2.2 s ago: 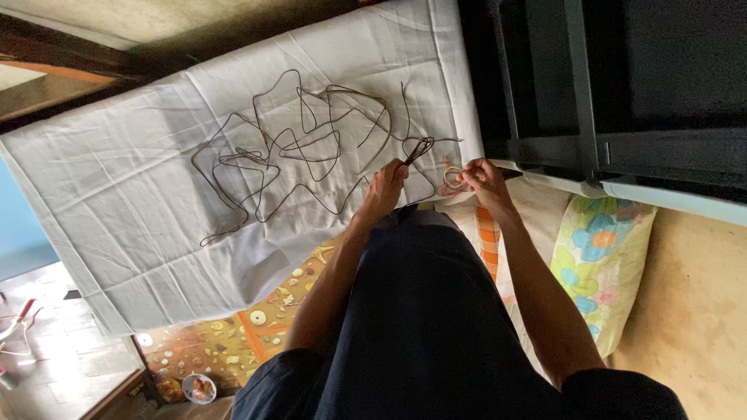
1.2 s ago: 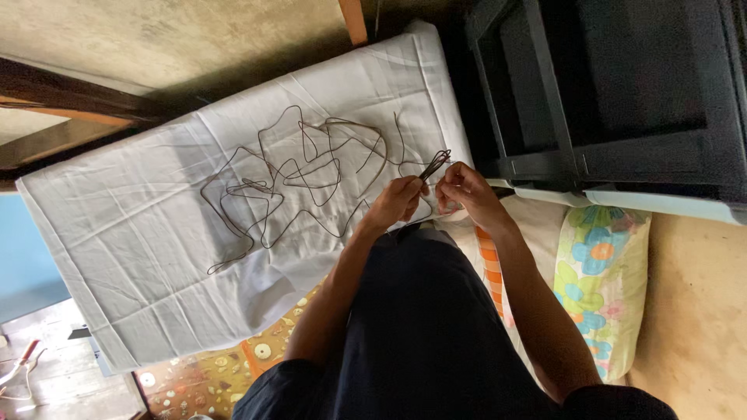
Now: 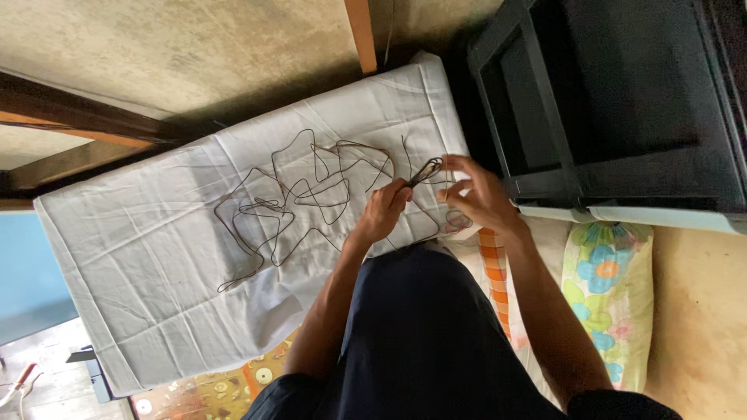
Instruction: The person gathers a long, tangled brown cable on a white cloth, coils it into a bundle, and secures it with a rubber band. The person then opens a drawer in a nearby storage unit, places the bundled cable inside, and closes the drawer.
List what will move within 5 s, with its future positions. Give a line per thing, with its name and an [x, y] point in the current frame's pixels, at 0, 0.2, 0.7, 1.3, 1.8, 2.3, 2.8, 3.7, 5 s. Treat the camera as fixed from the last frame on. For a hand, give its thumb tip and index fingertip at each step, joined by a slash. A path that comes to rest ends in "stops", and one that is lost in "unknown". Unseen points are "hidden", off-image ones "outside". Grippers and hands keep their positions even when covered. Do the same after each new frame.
yellow rubber band: [445, 178] [443, 172] [428, 183] [436, 175] [423, 187] [423, 192] [415, 180] [421, 186] [422, 182]
right hand: [437, 196]/[444, 157] [433, 200]/[444, 150] [429, 204]/[432, 162] [438, 189]/[439, 157] [424, 205]/[422, 173] [427, 196]/[438, 186] [421, 195]/[432, 182] [429, 200]/[437, 159] [442, 183]/[441, 157]

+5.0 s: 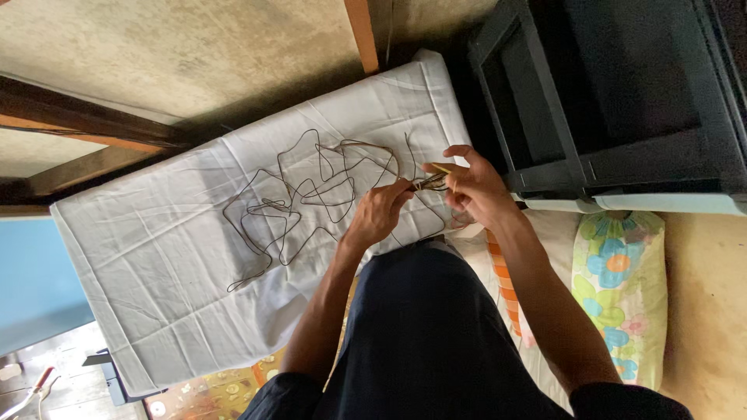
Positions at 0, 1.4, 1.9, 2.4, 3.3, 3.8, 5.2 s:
coiled brown cable bundle: [419, 186] [402, 171] [416, 186] [423, 188] [424, 173] [423, 178] [418, 178]
yellow rubber band: [425, 180] [403, 170] [419, 184] [424, 188] [423, 181] [423, 178] [416, 179]
left hand: [410, 193]/[409, 188] [397, 177]/[396, 182] [407, 192]/[405, 209] [415, 192]/[409, 213] [418, 184]/[420, 195] [415, 186]/[417, 188] [403, 181]/[410, 184]
right hand: [445, 180]/[444, 154] [435, 184]/[427, 154] [437, 190]/[441, 140] [434, 196]/[445, 136] [427, 175]/[416, 169] [441, 169]/[433, 160] [442, 163]/[436, 154]

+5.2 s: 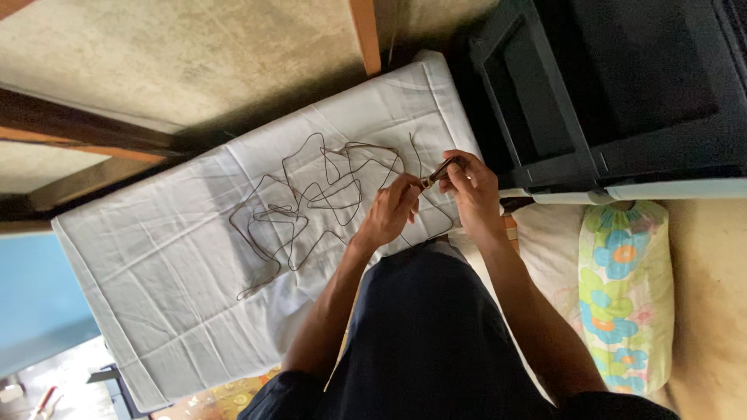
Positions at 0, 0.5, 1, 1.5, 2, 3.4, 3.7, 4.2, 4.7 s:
coiled brown cable bundle: [428, 181] [422, 184] [434, 197] [462, 209] [544, 222] [682, 205] [706, 200] [742, 203] outside
yellow rubber band: [427, 182] [418, 187] [431, 199] [462, 209] [547, 222] [682, 205] [706, 200] [742, 203] outside
black plastic drawer with grey-green front: [675, 190] [675, 190] [675, 190] [675, 190] [675, 190] [675, 190] [675, 190] outside outside
left hand: [414, 185]/[421, 188] [412, 192]/[414, 194] [420, 203]/[423, 208] [451, 210]/[446, 227] [521, 230]/[511, 249] [671, 214]/[667, 208] [694, 209]/[691, 199] [725, 215]/[727, 202] [738, 196]/[735, 185]
right hand: [452, 165]/[446, 157] [428, 185]/[427, 168] [438, 195]/[430, 190] [478, 209]/[486, 180] [573, 217]/[568, 205] [736, 193]/outside [733, 179]/outside [724, 162]/outside [731, 143]/[744, 144]

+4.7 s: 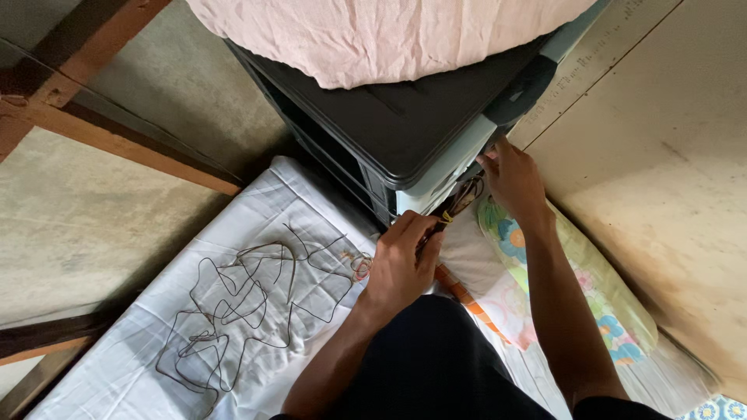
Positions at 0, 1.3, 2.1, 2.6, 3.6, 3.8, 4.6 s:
coiled brown cable bundle: [446, 218] [437, 211] [452, 200] [473, 177] [531, 103] [546, 96] [542, 121]
yellow rubber band: [446, 218] [440, 218] [448, 206] [458, 188] [510, 130] [526, 120] hidden
black plastic drawer with grey-green front: [521, 93] [543, 123] [552, 114] [577, 110] [593, 129] [593, 124] [604, 115]
left hand: [439, 234]/[436, 224] [436, 234]/[432, 225] [445, 224]/[440, 216] [456, 205]/[452, 198] [508, 152]/[497, 141] [525, 141]/[512, 129] [515, 152]/[514, 152]
right hand: [479, 158]/[491, 152] [508, 186]/[511, 171] [476, 192]/[488, 158] [496, 200]/[512, 160] [525, 235]/[535, 194] [524, 232]/[535, 191] [535, 215]/[541, 177]

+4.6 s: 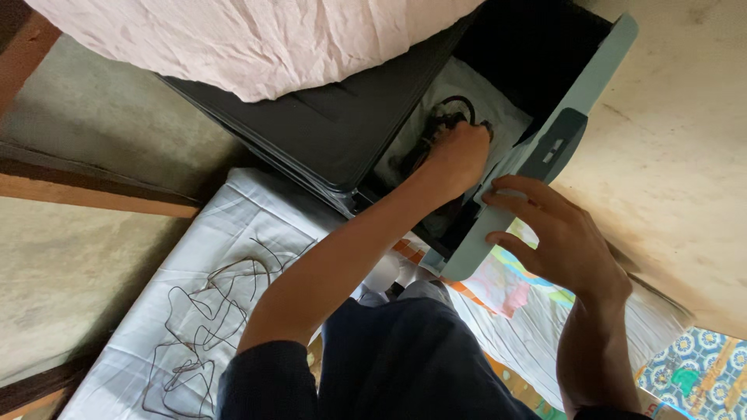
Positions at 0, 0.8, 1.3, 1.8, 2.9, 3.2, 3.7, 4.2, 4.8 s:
coiled brown cable bundle: [482, 134] [480, 146] [480, 157] [480, 157] [480, 157] [480, 157] hidden hidden hidden
black plastic drawer with grey-green front: [533, 140] [531, 143] [534, 136] [545, 140] [520, 92] [519, 86] [510, 80] [489, 67] [494, 44]
left hand: [469, 157]/[469, 155] [462, 190]/[463, 176] [460, 190]/[461, 177] [421, 187]/[407, 162] [387, 186]/[377, 155] [386, 186]/[377, 155] [385, 187]/[375, 159] [387, 191]/[378, 159] [387, 197]/[378, 158]
right hand: [489, 242]/[488, 201] [488, 242]/[488, 203] [489, 238]/[494, 197] [526, 218]/[570, 170] [482, 184]/[524, 121] [478, 181]/[518, 116] [459, 173]/[497, 108] [430, 157]/[471, 96] [421, 147]/[463, 80]

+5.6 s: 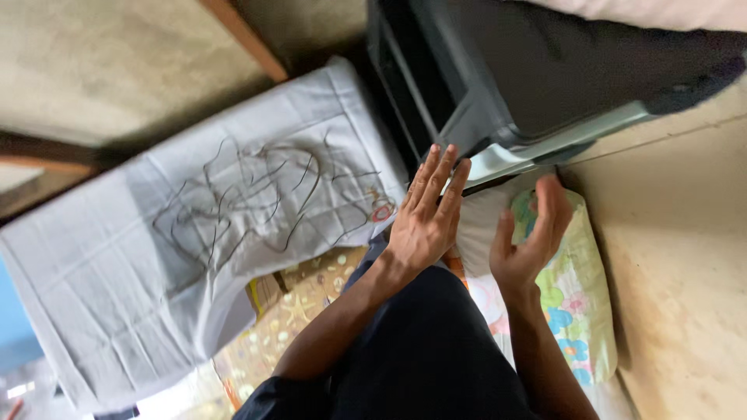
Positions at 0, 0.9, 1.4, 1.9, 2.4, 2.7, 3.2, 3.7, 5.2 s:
left hand: [453, 194]/[465, 160] [290, 233]/[279, 208] [249, 223]/[239, 201] [243, 216]/[236, 198] [253, 216]/[246, 198] [263, 216]/[255, 200] [243, 218]/[225, 207] [211, 231]/[185, 231] [182, 230]/[165, 226]
right hand: [507, 208]/[541, 182] [308, 227]/[305, 205] [266, 221]/[260, 198] [269, 208]/[267, 188] [278, 208]/[279, 187] [287, 210]/[288, 188] [294, 213]/[289, 190] [292, 215]/[285, 189] [274, 204]/[278, 186]

